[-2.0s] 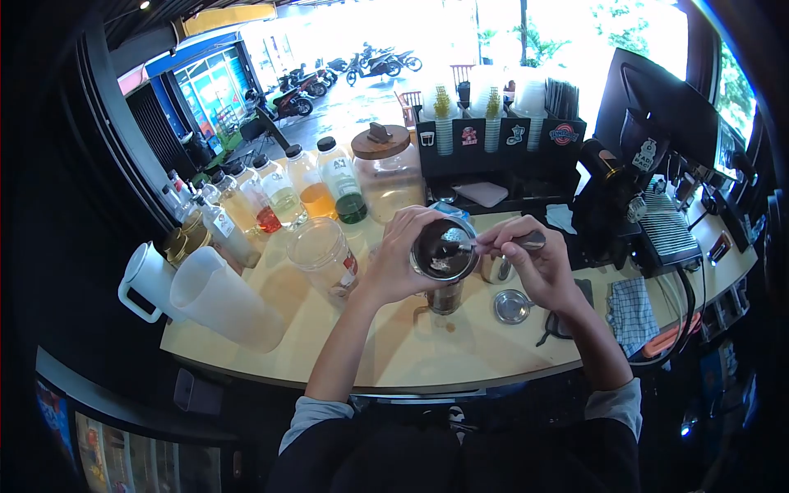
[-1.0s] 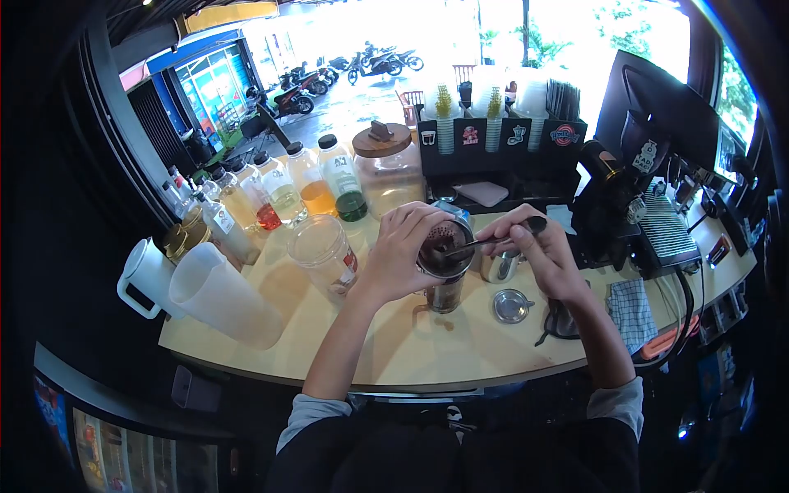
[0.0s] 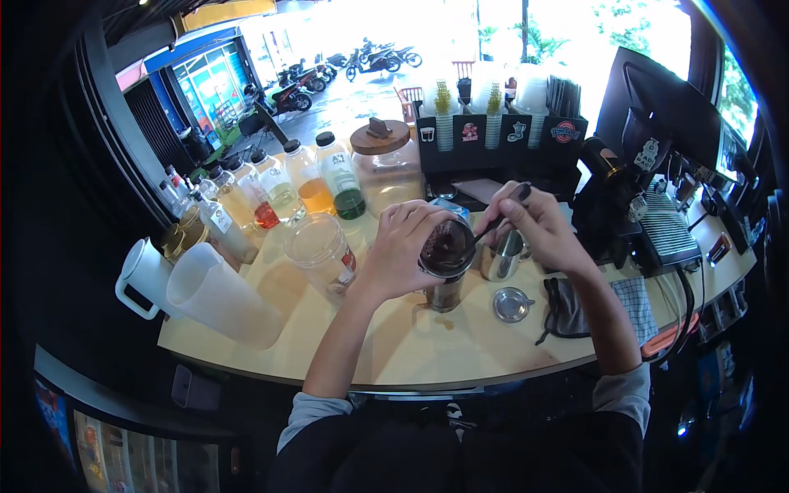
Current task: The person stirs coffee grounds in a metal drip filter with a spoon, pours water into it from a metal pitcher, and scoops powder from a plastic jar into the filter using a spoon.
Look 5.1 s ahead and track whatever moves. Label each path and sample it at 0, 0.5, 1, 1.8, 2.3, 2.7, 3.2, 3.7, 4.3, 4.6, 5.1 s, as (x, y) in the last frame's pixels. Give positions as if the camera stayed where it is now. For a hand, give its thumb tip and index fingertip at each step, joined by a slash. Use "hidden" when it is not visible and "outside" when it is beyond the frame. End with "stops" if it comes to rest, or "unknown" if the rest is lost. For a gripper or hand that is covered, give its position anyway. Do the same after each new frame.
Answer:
metal spoon: (491, 226) (491, 224) (485, 217) (489, 224) (492, 241) (500, 228) (494, 239) (454, 263) (387, 242) (392, 243) (384, 226)
stainless steel pitcher: (501, 256) (501, 256) (501, 256) (501, 256) (501, 256) (501, 256) (501, 256) (501, 256) (501, 256) (549, 277) (548, 227)
left hand: (445, 273)/(452, 216) (447, 273)/(457, 217) (447, 275)/(456, 217) (453, 269)/(449, 210) (452, 268)/(449, 209) (447, 267)/(433, 209) (451, 275)/(442, 217) (453, 260)/(451, 232) (405, 238)/(408, 230) (403, 240)/(409, 231) (397, 226)/(400, 216)
right hand: (503, 196)/(491, 212) (503, 192)/(492, 206) (490, 187)/(483, 209) (505, 202)/(496, 215) (499, 222)/(496, 231) (525, 210)/(510, 220) (504, 240)/(492, 245) (454, 269)/(450, 257) (529, 251)/(528, 243) (525, 249)/(523, 254) (535, 190)/(539, 199)

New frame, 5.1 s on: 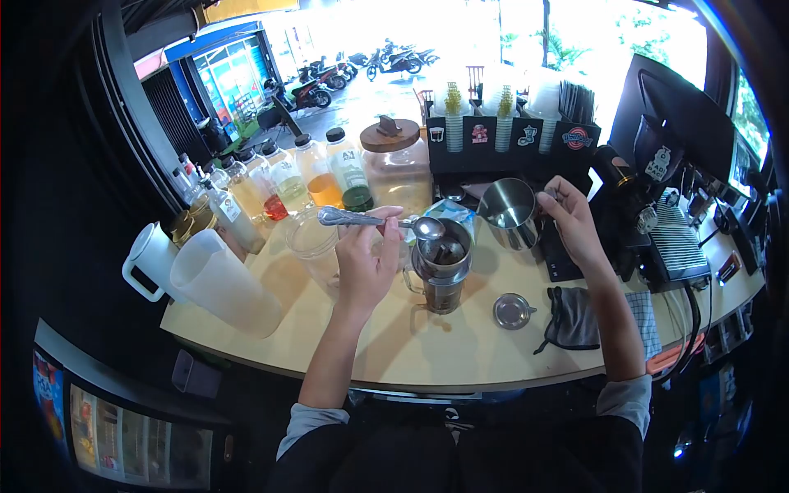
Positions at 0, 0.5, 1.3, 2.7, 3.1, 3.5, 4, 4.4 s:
metal spoon: (381, 222) (382, 213) (385, 211) (379, 237) (370, 233) (361, 239) stops
stainless steel pitcher: (510, 213) (424, 166) (418, 166) (440, 184) (452, 187) (437, 205) (464, 214) (471, 209)
left hand: (394, 222)/(398, 212) (394, 215)/(397, 203) (395, 214)/(400, 203) (381, 237)/(393, 235) (368, 233)/(377, 231) (363, 241)/(372, 237) (369, 242)/(378, 238) (370, 243)/(379, 240)
right hand: (539, 193)/(544, 203) (479, 186)/(496, 181) (464, 193)/(483, 181) (464, 191)/(483, 182) (478, 190)/(501, 182) (466, 204)/(485, 192) (487, 218)/(507, 204) (490, 210)/(510, 198)

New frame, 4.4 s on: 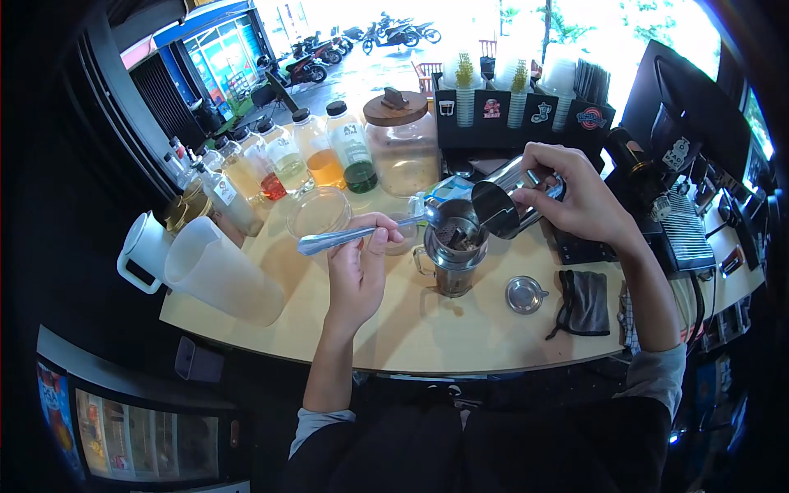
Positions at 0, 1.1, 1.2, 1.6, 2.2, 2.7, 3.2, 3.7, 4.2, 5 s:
metal spoon: (376, 229) (377, 231) (379, 230) (397, 230) (431, 231) (497, 229) (501, 244) (515, 234) (522, 234) (530, 234)
metal drip coffee filter: (456, 238) (456, 238) (456, 238) (456, 238) (456, 238) (456, 238) (459, 232) (467, 226) stops
stainless steel pitcher: (509, 198) (508, 194) (509, 189) (532, 227) (517, 242) (545, 241) stops
left hand: (383, 229)/(393, 226) (384, 232)/(394, 228) (385, 231)/(397, 227) (405, 228)/(414, 224) (445, 228)/(448, 226) (495, 248)/(487, 212) (472, 264)/(452, 198) (472, 258)/(458, 183) (469, 258)/(459, 181) (477, 259)/(481, 193)
right hand: (518, 195)/(539, 183) (518, 189)/(539, 176) (521, 180)/(541, 175) (553, 205)/(559, 214) (541, 230)/(543, 229) (509, 257)/(505, 232) (506, 263)/(503, 243) (532, 266)/(525, 254) (548, 245)/(540, 238) (561, 214)/(533, 225)

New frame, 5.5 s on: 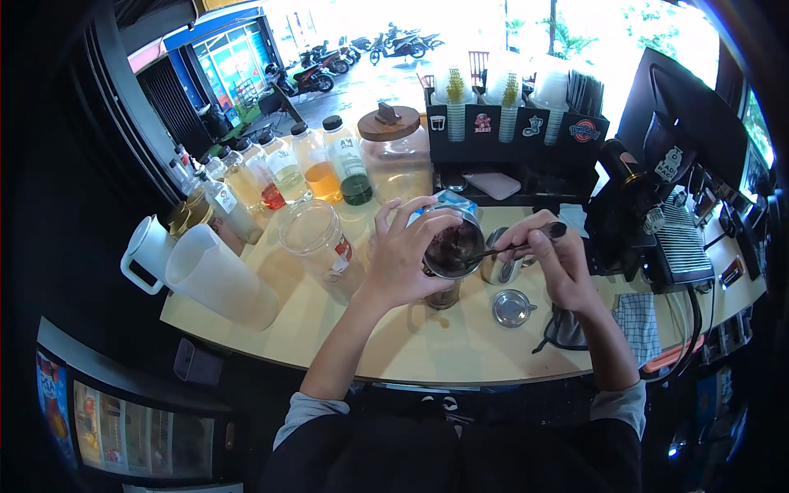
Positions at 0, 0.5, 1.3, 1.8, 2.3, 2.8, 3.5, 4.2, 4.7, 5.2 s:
metal spoon: (503, 248) (497, 250) (478, 276) (488, 277) (480, 266) (481, 263) (499, 231) (481, 279) stops
left hand: (458, 274)/(458, 219) (455, 261)/(443, 192) (469, 267)/(448, 198) (457, 264)/(441, 200) (456, 269)/(432, 193) (450, 271)/(428, 191) (443, 274)/(443, 202) (439, 271)/(445, 205) stops
right hand: (535, 229)/(510, 242) (500, 276)/(498, 255) (482, 307)/(476, 283) (492, 292)/(490, 276) (490, 279)/(484, 269) (484, 281)/(480, 265) (514, 219)/(499, 231) (486, 311)/(488, 292) (494, 305)/(493, 291) (490, 294)/(482, 279)

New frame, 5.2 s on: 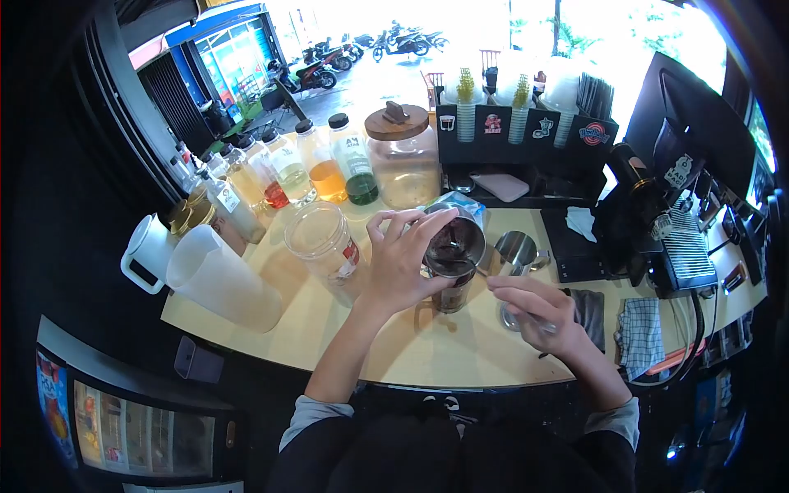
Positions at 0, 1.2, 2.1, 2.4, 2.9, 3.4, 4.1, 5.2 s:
metal spoon: (497, 285) (540, 281) (489, 308) (475, 327) stops
stainless steel pitcher: (513, 255) (513, 255) (513, 255) (513, 255) (513, 255) (511, 260) (523, 230) (464, 211)
left hand: (452, 277)/(454, 213) (459, 282)/(444, 194) (402, 275)/(394, 254) (406, 276)/(396, 254) (409, 276)/(398, 252) (447, 279)/(411, 219) (449, 281)/(422, 231) (449, 281)/(423, 231)
right hand: (503, 302)/(497, 288) (558, 310)/(548, 294) (493, 326)/(487, 310) (475, 346)/(473, 322) (479, 351)/(481, 315) (535, 264)/(535, 267) (556, 217)/(569, 223) (471, 215)/(493, 201)

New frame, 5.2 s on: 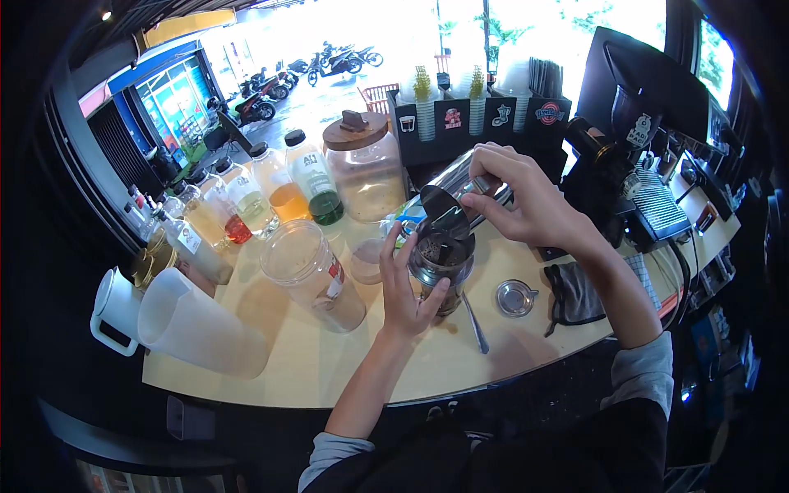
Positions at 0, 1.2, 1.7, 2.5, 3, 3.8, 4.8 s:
metal drip coffee filter: (441, 254) (438, 260) (440, 249) (441, 243) (440, 227) (441, 244) (447, 258)
stainless steel pitcher: (461, 197) (469, 216) (504, 209) (519, 217) (545, 230) (507, 244) (491, 254)
left hand: (447, 278)/(411, 232) (448, 278)/(412, 233) (459, 280)/(408, 227) (457, 269)/(420, 215) (459, 249)/(417, 192) (457, 266)/(417, 213) (454, 286)/(400, 228)
right hand: (467, 201)/(487, 182) (482, 218)/(504, 197) (511, 216)/(532, 198) (535, 202)/(554, 196) (560, 214)/(580, 210) (528, 227)/(533, 237) (514, 243)/(517, 250)

